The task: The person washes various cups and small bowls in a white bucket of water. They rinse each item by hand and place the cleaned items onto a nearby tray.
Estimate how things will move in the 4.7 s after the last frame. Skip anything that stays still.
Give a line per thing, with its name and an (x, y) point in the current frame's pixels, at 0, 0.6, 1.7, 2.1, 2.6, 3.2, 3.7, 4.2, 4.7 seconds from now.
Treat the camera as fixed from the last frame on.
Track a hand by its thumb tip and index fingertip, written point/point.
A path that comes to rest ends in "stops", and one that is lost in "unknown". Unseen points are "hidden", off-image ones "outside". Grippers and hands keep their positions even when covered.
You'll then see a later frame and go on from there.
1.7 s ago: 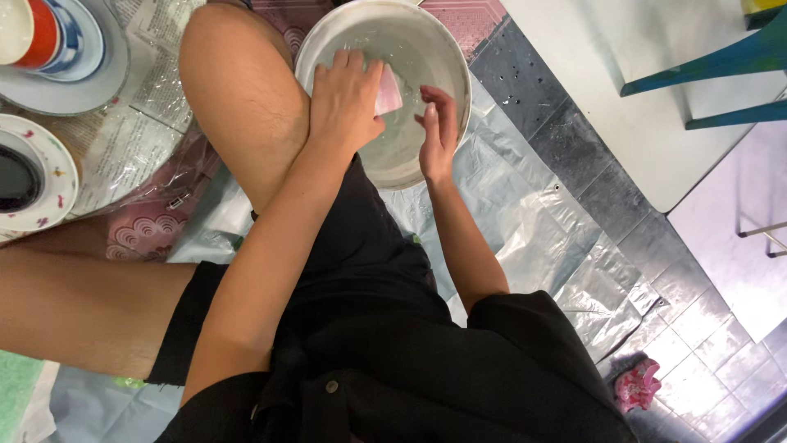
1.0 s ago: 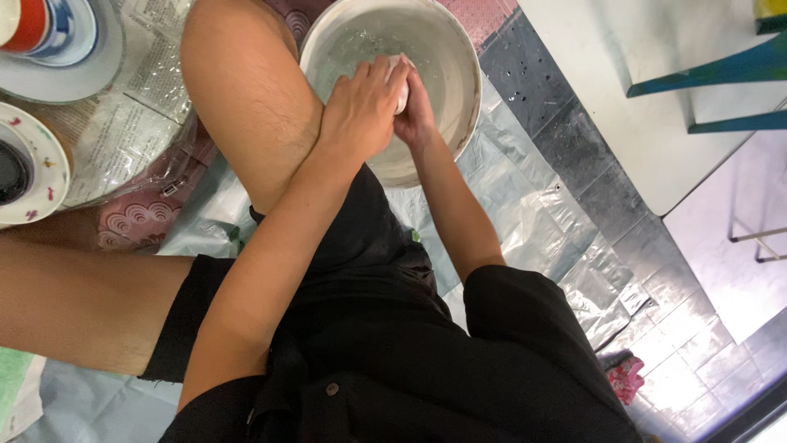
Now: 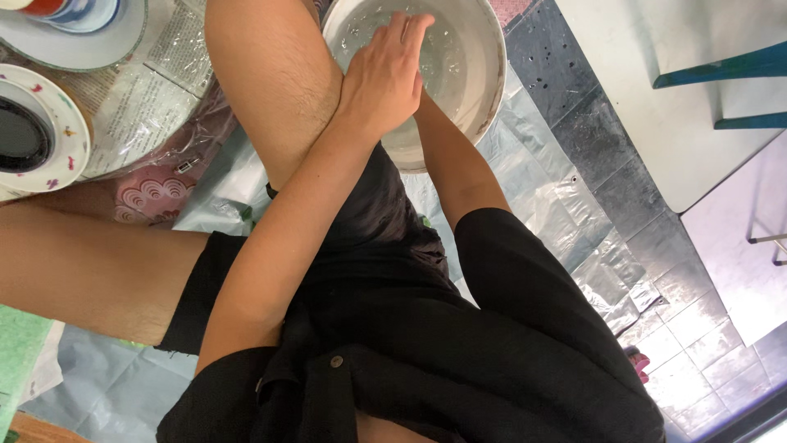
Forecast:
left hand: (412, 71)/(425, 21) (408, 51)/(418, 5) (419, 37)/(407, 9) (397, 39)/outside (396, 36)/outside (401, 31)/outside stops
right hand: (417, 58)/(425, 13) (400, 41)/(389, 28) (408, 48)/(392, 31) (408, 67)/(426, 32) (463, 42)/(423, 51) (376, 80)/(385, 88) (391, 67)/(405, 37) (467, 46)/(426, 41) (404, 45)/(407, 77)

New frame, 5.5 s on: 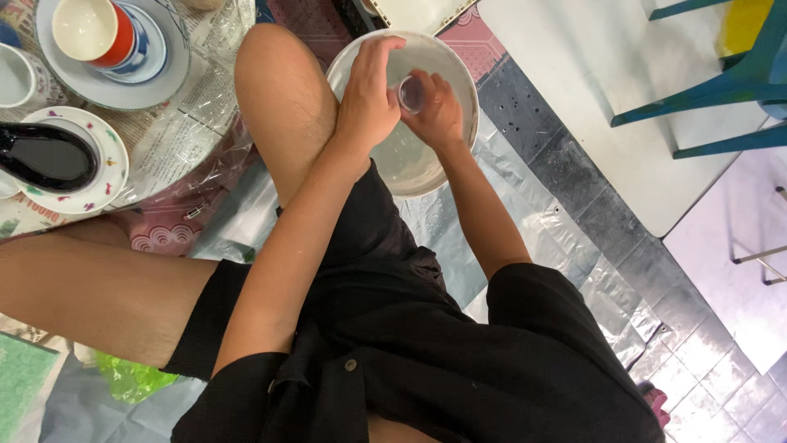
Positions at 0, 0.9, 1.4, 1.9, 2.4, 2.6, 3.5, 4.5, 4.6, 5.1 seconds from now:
small pink cup: (412, 94) (416, 96) (412, 89) (417, 92) (426, 111) (428, 120) hidden (388, 97) (388, 91) (407, 87)
left hand: (386, 89)/(401, 43) (408, 114)/(405, 85) (408, 112)/(402, 77) (397, 122)/(397, 85) (386, 136)/(389, 119) (385, 135)/(388, 119) (384, 128)/(388, 114) (386, 128)/(388, 121) (385, 132)/(387, 130) (387, 136)/(386, 136)
right hand: (394, 105)/(410, 73) (407, 115)/(410, 95) (403, 115)/(416, 87) (395, 108)/(408, 70) (407, 121)/(429, 91) (405, 124)/(424, 111) (383, 115)/(389, 96) (381, 96)/(387, 95) (391, 74)/(391, 82) (415, 62)/(404, 74)

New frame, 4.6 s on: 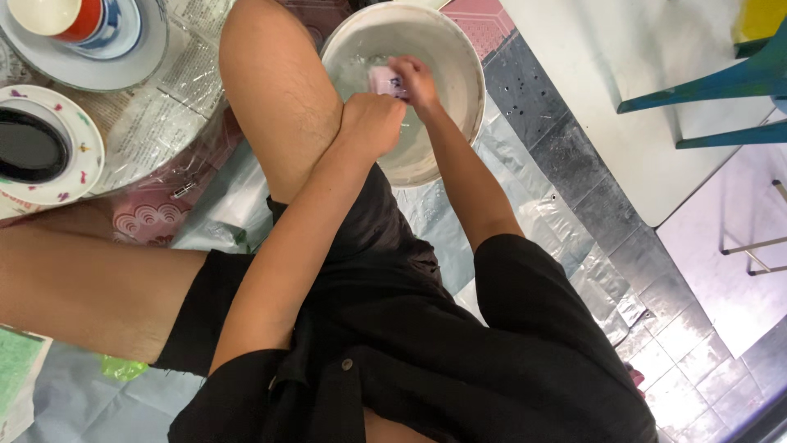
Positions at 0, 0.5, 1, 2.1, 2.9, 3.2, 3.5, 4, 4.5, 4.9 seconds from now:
small pink cup: (390, 82) (410, 79) hidden (422, 70) (408, 97) (404, 107) (422, 84) (386, 144) (400, 125) (416, 101)
left hand: (386, 127)/(388, 125) (388, 131)/(387, 131) (385, 130)/(387, 130) (397, 67)/(393, 39) (397, 63)/(391, 29) (393, 71)/(389, 40) (395, 71)/(387, 35) (398, 68)/(391, 32) (384, 78)/(391, 36) (389, 129)/(400, 68)
right hand: (394, 65)/(393, 73) (419, 54)/(407, 65) (377, 101)/(384, 93) (440, 55)/(411, 66) (376, 93)/(376, 87) (406, 92)/(395, 91) (439, 81)/(403, 86) (367, 116)/(370, 117) (368, 119)/(375, 94) (396, 118)/(421, 80)

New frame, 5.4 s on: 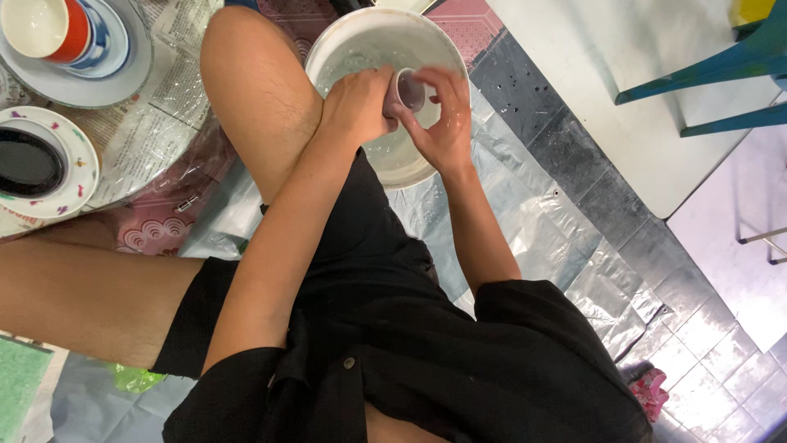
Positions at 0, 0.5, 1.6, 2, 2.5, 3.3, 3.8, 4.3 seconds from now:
small pink cup: (405, 92) (404, 93) (404, 103) (399, 112) (405, 110) (416, 113) (124, 119) hidden
left hand: (392, 123)/(386, 87) (391, 123)/(382, 91) (398, 121)/(389, 90) (389, 96)/(376, 65) (382, 105)/(382, 82) (408, 123)/(409, 86) (148, 137)/(71, 69) unknown
right hand: (398, 110)/(416, 80) (400, 112)/(403, 103) (423, 85)/(388, 89) (415, 86)/(391, 88) (399, 122)/(412, 93) (429, 80)/(400, 87) (394, 48)/(390, 26) (77, 143)/(58, 87)

